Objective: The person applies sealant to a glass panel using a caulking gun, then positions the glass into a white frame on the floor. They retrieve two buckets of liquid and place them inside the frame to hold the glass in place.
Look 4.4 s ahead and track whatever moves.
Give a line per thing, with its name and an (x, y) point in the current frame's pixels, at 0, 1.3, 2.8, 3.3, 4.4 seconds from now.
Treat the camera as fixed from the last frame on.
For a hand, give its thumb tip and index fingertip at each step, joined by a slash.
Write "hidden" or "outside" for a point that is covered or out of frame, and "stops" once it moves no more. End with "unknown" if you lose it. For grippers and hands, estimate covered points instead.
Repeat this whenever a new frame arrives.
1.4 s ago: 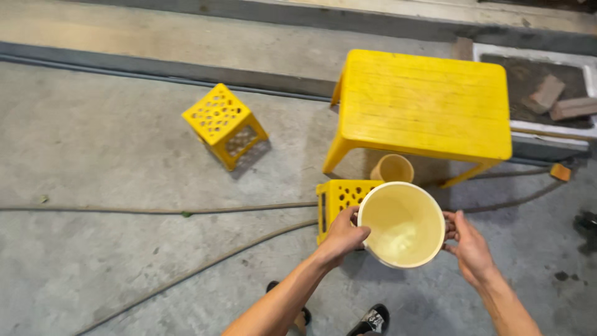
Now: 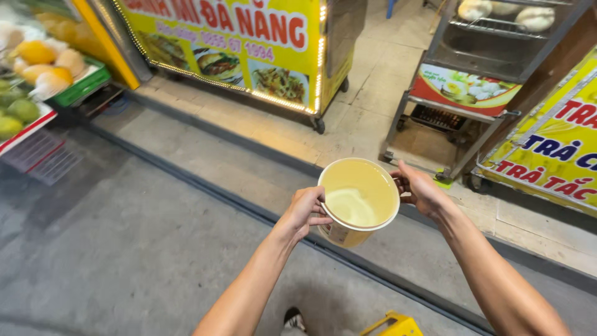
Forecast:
cream plastic bucket of liquid: (357, 200) outside outside outside outside
left hand: (325, 194)/(330, 200) outside outside outside outside
right hand: (403, 163)/(389, 177) outside outside outside outside

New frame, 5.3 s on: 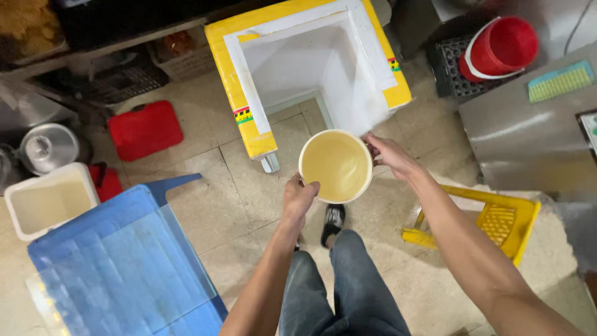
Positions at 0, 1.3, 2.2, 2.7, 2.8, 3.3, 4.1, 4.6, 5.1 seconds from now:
cream plastic bucket of liquid: (336, 166) (288, 195) (267, 197) (261, 200) stops
left hand: (317, 185)/(312, 176) (282, 209)/(275, 206) (257, 210)/(259, 210) (295, 168)/(287, 163) (296, 151)/(288, 144) (280, 130)/(274, 119) stops
right hand: (370, 135)/(358, 146) (294, 177)/(292, 177) (276, 177)/(276, 185) (288, 142)/(285, 139) (289, 131)/(288, 123) (284, 124)/(284, 112) stops

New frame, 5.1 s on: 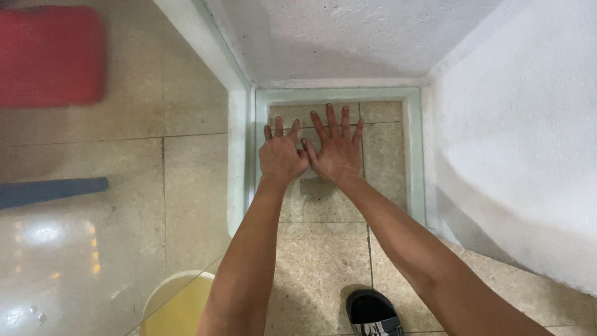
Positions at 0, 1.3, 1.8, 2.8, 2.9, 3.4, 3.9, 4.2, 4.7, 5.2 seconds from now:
cream plastic bucket of liquid: (179, 306) (179, 306) (179, 306) (208, 311) (216, 316) (297, 310) (322, 186) (310, 136) (300, 106) (299, 109)
left hand: (300, 149)/(296, 120) (305, 146)/(297, 119) (310, 153)/(303, 129) outside/(169, 331) outside/(176, 334) outside/(255, 329) (282, 224)/(277, 199) (271, 154)/(243, 127) (266, 115)/(247, 103) (262, 124)/(239, 106)
right hand: (304, 141)/(315, 112) (304, 142)/(315, 112) (326, 145)/(334, 121) (249, 307)/(253, 297) (259, 310)/(263, 303) (349, 296)/(351, 291) (379, 183)/(373, 183) (362, 129)/(359, 137) (349, 100)/(344, 107) (344, 105)/(342, 105)

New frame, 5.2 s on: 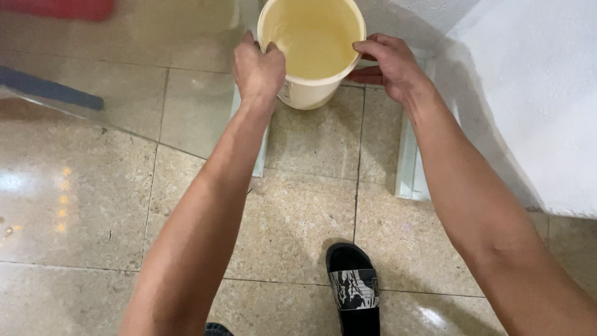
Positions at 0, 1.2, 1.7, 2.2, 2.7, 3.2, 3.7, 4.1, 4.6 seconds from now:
cream plastic bucket of liquid: (311, 49) (306, 12) (306, 12) hidden hidden hidden hidden hidden hidden

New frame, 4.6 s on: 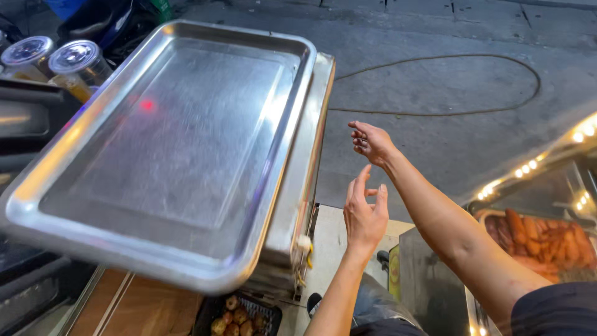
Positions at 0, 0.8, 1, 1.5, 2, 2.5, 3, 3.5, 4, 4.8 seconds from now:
cream plastic bucket of liquid with red label: hidden (203, 82) (203, 82) (203, 82) (203, 82) (203, 82) (203, 82) (203, 82) (206, 86) (196, 58)
left hand: (385, 186)/(368, 164) (350, 53)/(348, 54) (324, 56)/(326, 58) (305, 45)/(309, 50) (281, 35)/(276, 38) (243, 21)/(242, 24) (221, 34)/(222, 38) (208, 62)/(209, 68) (211, 83)/(213, 90) (203, 56)/(206, 61)
right hand: (357, 123)/(350, 125) (345, 40)/(340, 46) (348, 23)/(343, 29) (323, 12)/(320, 19) (281, 1)/(279, 7) outside/(238, 0) (200, 11)/(201, 16) (192, 56)/(195, 60) (196, 84)/(197, 88) (182, 58)/(187, 62)

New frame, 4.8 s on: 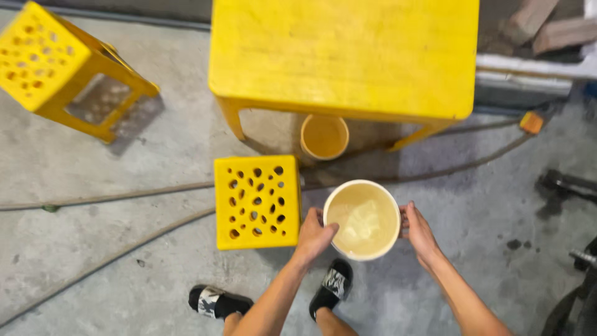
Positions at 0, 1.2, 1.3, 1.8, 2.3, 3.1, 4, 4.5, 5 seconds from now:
cream plastic bucket of liquid with red label: (362, 220) outside outside hidden hidden hidden hidden hidden hidden
right hand: (410, 204)/(393, 211) outside unknown

